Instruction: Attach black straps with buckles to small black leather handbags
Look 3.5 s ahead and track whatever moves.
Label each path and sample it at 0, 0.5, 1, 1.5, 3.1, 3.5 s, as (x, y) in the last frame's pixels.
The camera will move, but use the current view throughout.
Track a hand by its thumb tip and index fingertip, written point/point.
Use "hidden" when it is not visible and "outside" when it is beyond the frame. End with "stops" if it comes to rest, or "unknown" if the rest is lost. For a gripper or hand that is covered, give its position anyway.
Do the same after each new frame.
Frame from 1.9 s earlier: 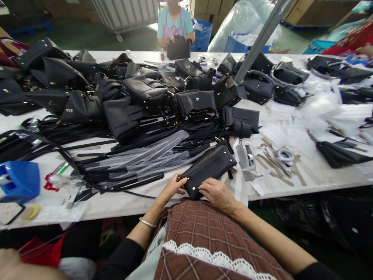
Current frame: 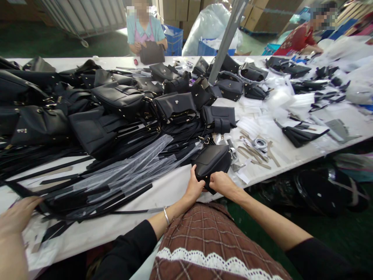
small black leather handbag: (212, 163) (212, 162) (212, 162) (211, 162) (193, 165) (194, 164)
left hand: (207, 183)/(196, 166) (204, 180)/(195, 164) (203, 180)/(194, 164) (203, 178)/(194, 163) (175, 173)/(172, 169) (188, 162)/(183, 160)

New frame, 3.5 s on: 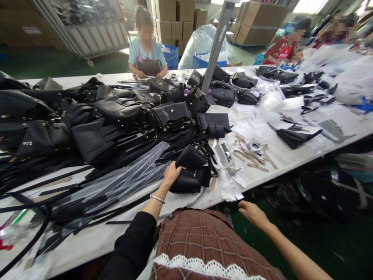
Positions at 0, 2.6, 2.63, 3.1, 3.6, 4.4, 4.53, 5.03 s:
small black leather handbag: (190, 170) (178, 180) stops
black strap in clear plastic sleeve: hidden hidden hidden (188, 195) (184, 187) (178, 186) (181, 186) (187, 185)

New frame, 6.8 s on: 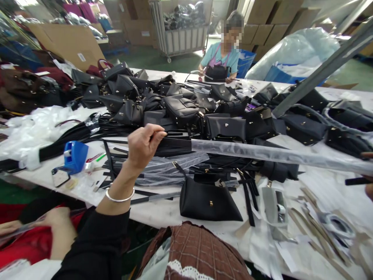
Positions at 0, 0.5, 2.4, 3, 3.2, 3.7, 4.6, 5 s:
black strap in clear plastic sleeve: (262, 152) (222, 179) (215, 187) (212, 189) (244, 217) (267, 207) (214, 175) (213, 176)
left hand: (164, 133)/(161, 132) (166, 180)/(162, 183) (181, 186)/(174, 189) (204, 206)/(201, 205) (225, 230)/(226, 231) (267, 239)/(265, 238) (185, 158)/(189, 154) (184, 160)/(187, 157)

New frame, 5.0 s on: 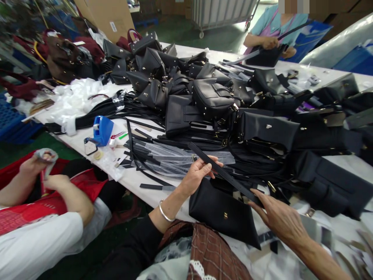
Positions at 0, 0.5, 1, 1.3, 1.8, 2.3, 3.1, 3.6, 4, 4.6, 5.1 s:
small black leather handbag: (224, 212) (224, 212) (224, 212) (223, 213) (233, 220) (251, 237) (254, 236) (238, 239) (234, 233) stops
black strap in clear plastic sleeve: (245, 191) (273, 201) (276, 209) (279, 210) (290, 219) (310, 241) (308, 235) (310, 239) (314, 219) (288, 221) (273, 216)
left hand: (213, 165)/(216, 160) (218, 183)/(219, 187) (203, 157)/(206, 160) (219, 165)/(222, 164) (237, 180)/(239, 176) (245, 187)/(239, 178) (247, 204)/(244, 200) (253, 206)/(246, 197) (253, 228)/(247, 224) (249, 222)/(242, 220) (252, 221)/(246, 218)
right hand: (253, 202)/(252, 189) (225, 178)/(222, 179) (224, 182)/(222, 189) (236, 180)/(231, 185) (247, 184)/(239, 190) (250, 197)/(246, 203) (251, 194)/(238, 187) (260, 191)/(241, 183) outside/(361, 199) (287, 226)/(273, 212) (278, 217)/(271, 214)

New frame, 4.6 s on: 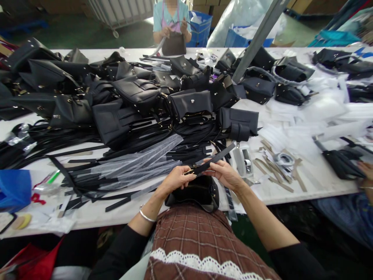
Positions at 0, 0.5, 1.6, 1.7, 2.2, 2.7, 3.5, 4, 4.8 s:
black strap in clear plastic sleeve: (214, 159) (208, 163) (210, 165) (209, 165) (207, 165) (216, 162) (211, 162) (211, 162) (177, 149)
left hand: (196, 177)/(193, 179) (197, 175)/(196, 175) (196, 175)/(198, 173) (196, 175)/(199, 172) (194, 171)/(197, 167) (195, 172)/(198, 170) (195, 169)/(197, 169) (194, 170)/(195, 166) (197, 174)/(195, 170)
right hand: (212, 163)/(206, 160) (209, 161)/(208, 162) (218, 159)/(217, 158) (213, 162)/(212, 162) (213, 163)/(214, 164) (203, 170)/(204, 170) (202, 167)/(202, 174) (200, 168)/(199, 175) (188, 172)/(186, 168)

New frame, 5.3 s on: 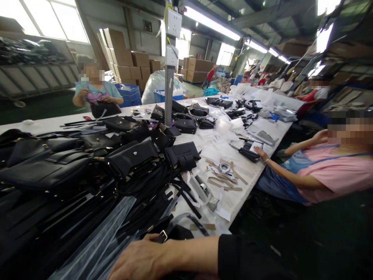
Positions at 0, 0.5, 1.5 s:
small black leather handbag: (175, 240) (170, 249) (159, 274)
black strap in clear plastic sleeve: (186, 219) (98, 262) (156, 232)
right hand: outside outside/(115, 273) (158, 231)/(166, 232)

